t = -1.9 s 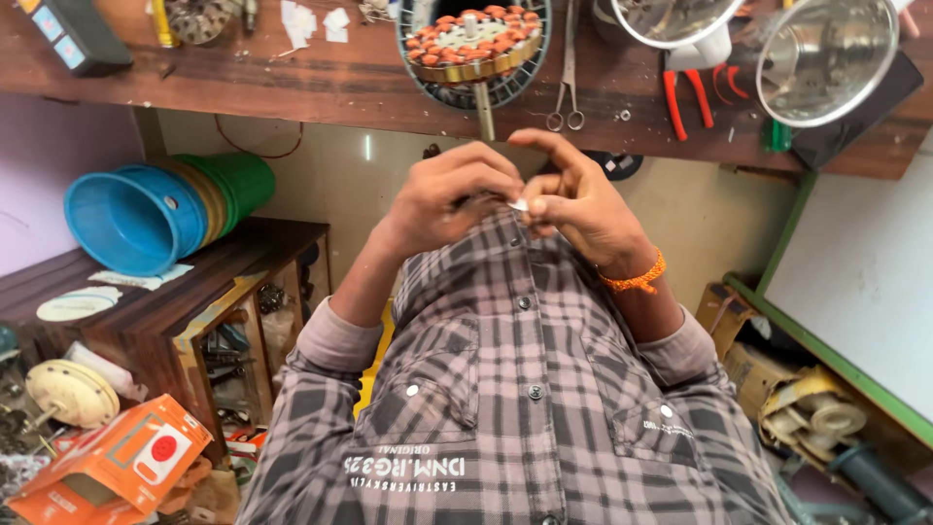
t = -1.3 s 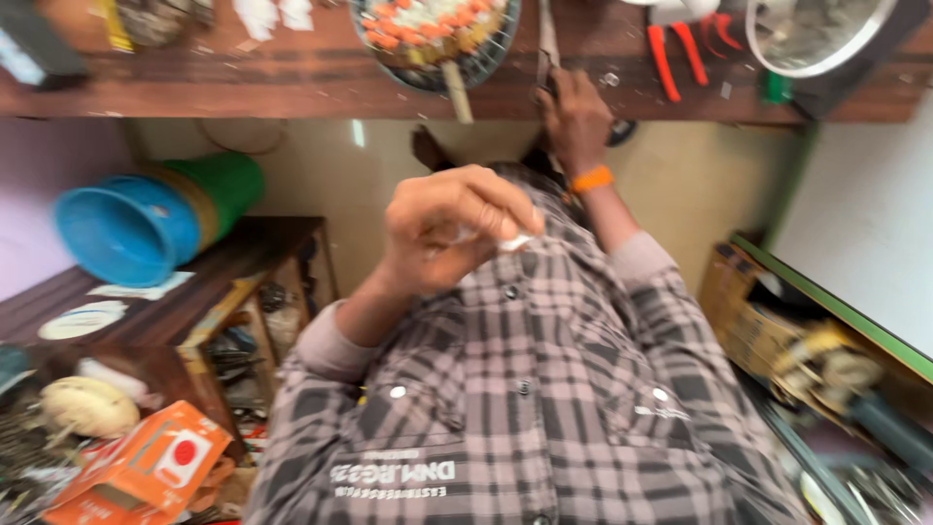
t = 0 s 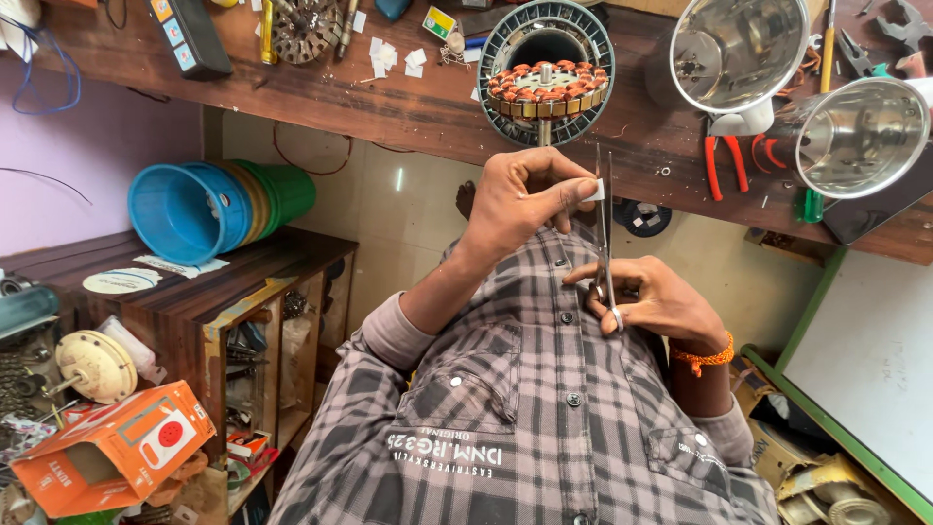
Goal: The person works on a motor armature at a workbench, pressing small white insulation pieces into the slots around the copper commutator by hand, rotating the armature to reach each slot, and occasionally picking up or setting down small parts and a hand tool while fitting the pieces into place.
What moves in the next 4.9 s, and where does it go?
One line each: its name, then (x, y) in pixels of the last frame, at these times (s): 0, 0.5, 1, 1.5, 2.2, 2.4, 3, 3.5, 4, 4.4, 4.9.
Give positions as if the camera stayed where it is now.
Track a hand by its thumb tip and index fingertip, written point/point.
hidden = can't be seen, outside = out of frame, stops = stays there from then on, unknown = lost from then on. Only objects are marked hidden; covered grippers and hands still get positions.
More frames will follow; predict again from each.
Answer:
steel scissors: (604, 241) (612, 244) (782, 232) (766, 170) (596, 239) (593, 232) (629, 164) (590, 139) stops
copper-wound motor armature with shaft: (545, 90) (545, 90) (545, 90) (545, 90) (545, 90) (545, 90) (545, 90) (545, 90) (545, 90) (551, 68) (555, 82)
small white insulation piece: (593, 191) (595, 189) (626, 197) (621, 233) (584, 185) (583, 185) (578, 208) (596, 211) (615, 197) (718, 180) (693, 156)
left hand: (587, 184)/(589, 184) (587, 176)/(588, 179) (615, 200)/(608, 196) (611, 229)/(623, 209) (577, 185)/(579, 173) (578, 181)/(579, 170) (571, 202)/(574, 133) (587, 199)/(597, 145) (602, 187)/(625, 138) (549, 120)/(557, 66) (557, 107)/(573, 31)
right hand: (594, 333)/(567, 285) (609, 321)/(594, 304) (634, 213)/(662, 187) (633, 234)/(649, 203) (582, 330)/(563, 283) (583, 318)/(574, 287) (607, 190)/(631, 183) (603, 213)/(600, 201) (620, 187)/(616, 188) (727, 175)/(715, 169) (701, 151)/(710, 139)

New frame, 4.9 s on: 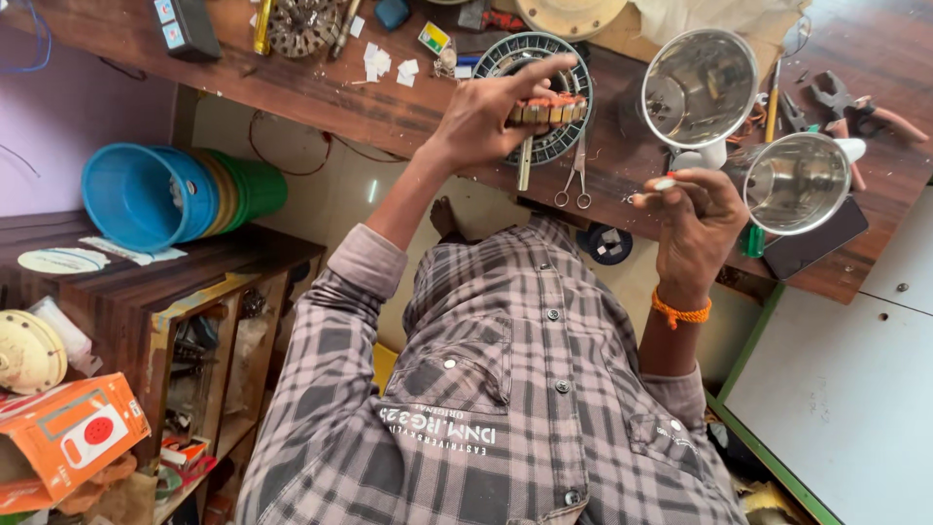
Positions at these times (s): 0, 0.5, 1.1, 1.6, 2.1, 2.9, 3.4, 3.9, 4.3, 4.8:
copper-wound motor armature with shaft: (539, 106) (532, 97) (526, 98) (535, 98) (542, 91) (535, 129) (528, 125) (530, 120) (540, 116) (543, 96)
small white insulation piece: (663, 185) (562, 99) (552, 96) (550, 102) (554, 95) hidden hidden hidden hidden hidden
left hand: (541, 129)/(564, 58) (544, 118)/(551, 23) (546, 120)/(557, 61) (542, 112)/(553, 83) (554, 104)/(562, 74) (545, 163)/(547, 117) (547, 155)/(534, 120) (551, 138)/(535, 111) (559, 148)/(544, 116) (482, 94)/(477, 72)
right hand: (671, 181)/(679, 171) (571, 99)/(580, 87) (566, 102)/(566, 88) (560, 111)/(559, 104) (572, 114)/(558, 100) (552, 158)/(558, 116) (553, 160)/(550, 118) (555, 135)/(557, 109) (584, 146)/(605, 112) (579, 163)/(588, 153)

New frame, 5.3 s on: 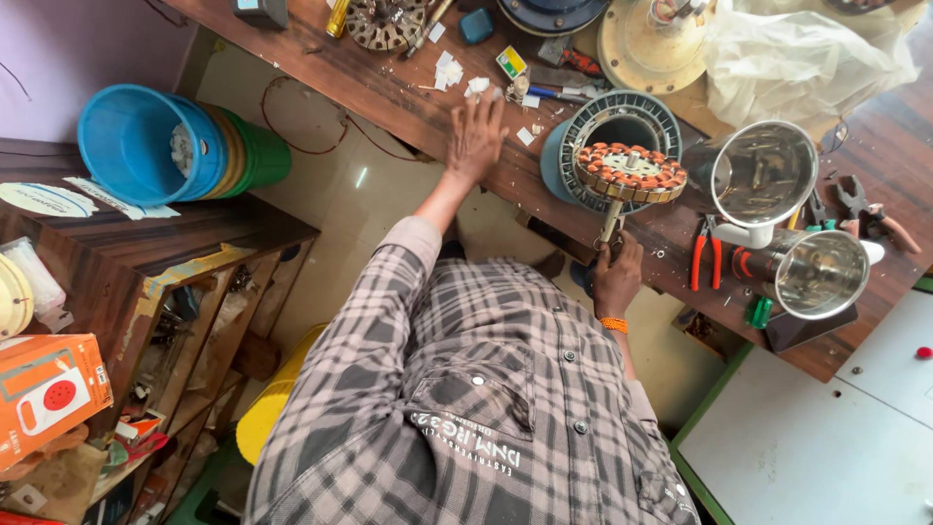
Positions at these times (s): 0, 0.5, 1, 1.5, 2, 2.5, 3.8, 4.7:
steel scissors: (618, 238) (608, 244) (655, 315) (625, 267) (607, 273) (609, 274) (647, 263) (609, 276)
small white insulation piece: hidden (484, 185) (460, 125) (609, 213) (603, 224) (605, 235) (610, 221) (619, 234)
left hand: (523, 115)/(511, 66) (484, 191)/(496, 177) (461, 112)/(464, 101) (603, 206)/(609, 194) (601, 216)/(599, 207) (603, 225)/(601, 220) (600, 223)/(610, 206) (612, 224)/(617, 219)
right hand: (602, 231)/(622, 215) (601, 255)/(627, 225) (634, 309)/(646, 293) (578, 319)/(582, 272) (583, 349)/(563, 295) (597, 344)/(583, 319) (586, 327)/(582, 275) (564, 348)/(560, 292)

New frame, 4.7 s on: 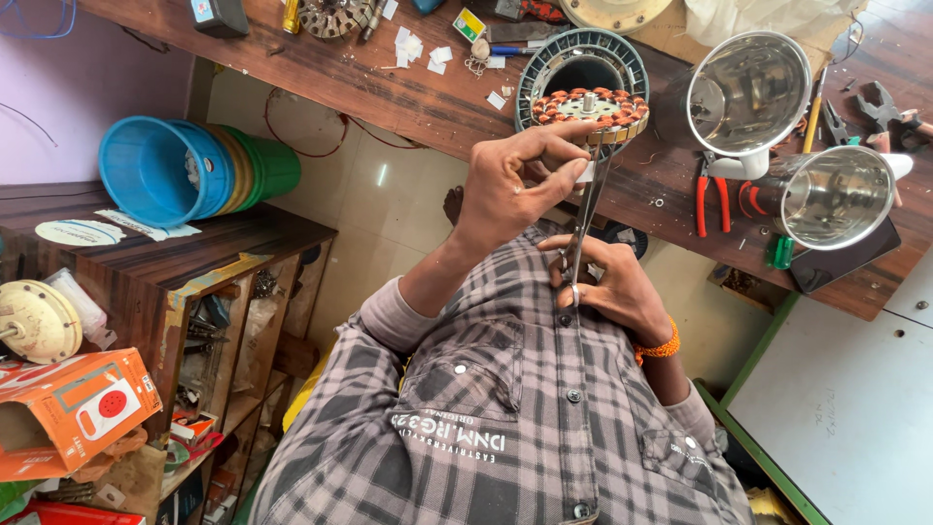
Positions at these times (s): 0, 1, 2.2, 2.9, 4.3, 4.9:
steel scissors: (585, 222) (661, 222) (614, 162) stops
small white insulation piece: (586, 172) (564, 186) (596, 198) (583, 191) (589, 191) (586, 216)
left hand: (576, 163)/(582, 156) (552, 174)/(555, 175) (591, 196)/(594, 188) (573, 194)/(574, 190) (581, 194)/(588, 182) (576, 217)/(579, 215)
right hand: (548, 304)/(543, 247) (623, 252)/(631, 234) (605, 204)/(608, 195) (593, 202)/(594, 188) (597, 189)/(607, 184) (591, 217)/(593, 217)

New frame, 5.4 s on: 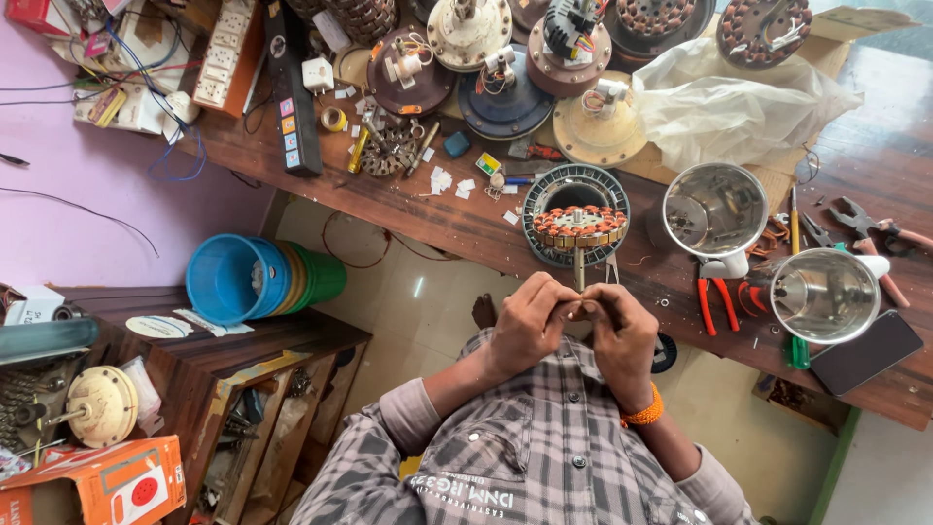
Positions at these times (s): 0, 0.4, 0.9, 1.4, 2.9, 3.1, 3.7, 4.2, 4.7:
small white insulation piece: (580, 302) (576, 313) (569, 344) (575, 344) hidden hidden (608, 214) stops
left hand: (575, 301)/(574, 294) (566, 316)/(567, 304) (563, 346)/(558, 334) (572, 354)/(575, 331) (588, 228)/(594, 178) (583, 229)/(598, 187) (587, 232)/(592, 166) (592, 231)/(603, 176) (593, 224)/(596, 197)
right hand: (588, 299)/(586, 294) (581, 315)/(585, 306) (578, 338)/(585, 341) (581, 341)/(584, 340) (595, 251)/(597, 253) (588, 246)/(590, 244) (614, 211)/(621, 210) (744, 222)/(763, 213) (616, 213)/(614, 212)

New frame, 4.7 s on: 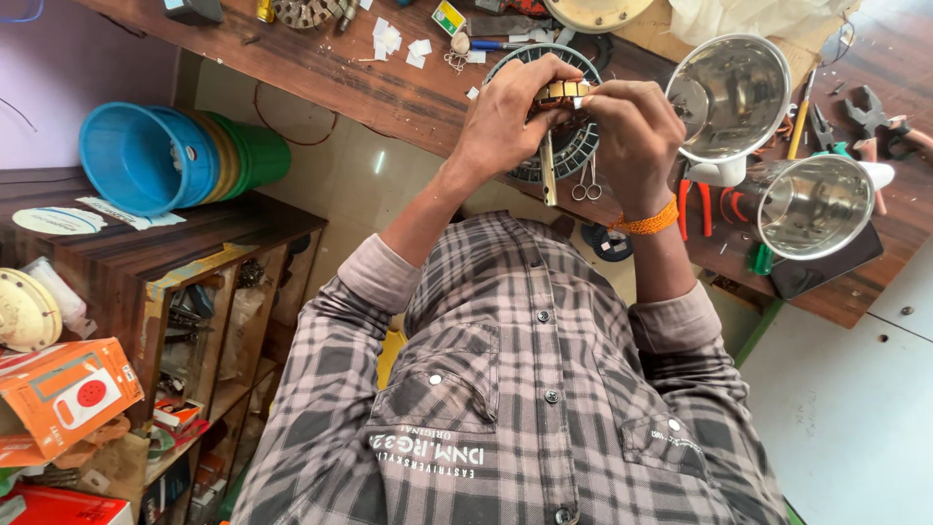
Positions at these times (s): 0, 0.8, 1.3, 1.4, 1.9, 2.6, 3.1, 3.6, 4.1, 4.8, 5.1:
copper-wound motor armature with shaft: (550, 93) (542, 103) (549, 101) (551, 99) (549, 94) (536, 137) (539, 131) (543, 131) (545, 129) (532, 136) (532, 136)
left hand: (563, 112)/(571, 75) (558, 114)/(576, 83) (564, 119)/(576, 82) (569, 118)/(580, 81) (580, 112)/(584, 78) (560, 173)/(549, 123) (559, 168)/(542, 131) (555, 169)/(545, 130) (553, 156)/(558, 133) (358, 90)/(384, 88) (386, 100)/(395, 108)
right hand: (593, 99)/(591, 98) (579, 112)/(585, 104) (583, 119)/(578, 111) (585, 120)/(577, 107) (591, 128)/(575, 99) (566, 173)/(569, 132) (553, 164)/(567, 138) (579, 170)/(605, 136) (637, 212)/(635, 203) (629, 205)/(624, 204) (680, 246)/(672, 243)

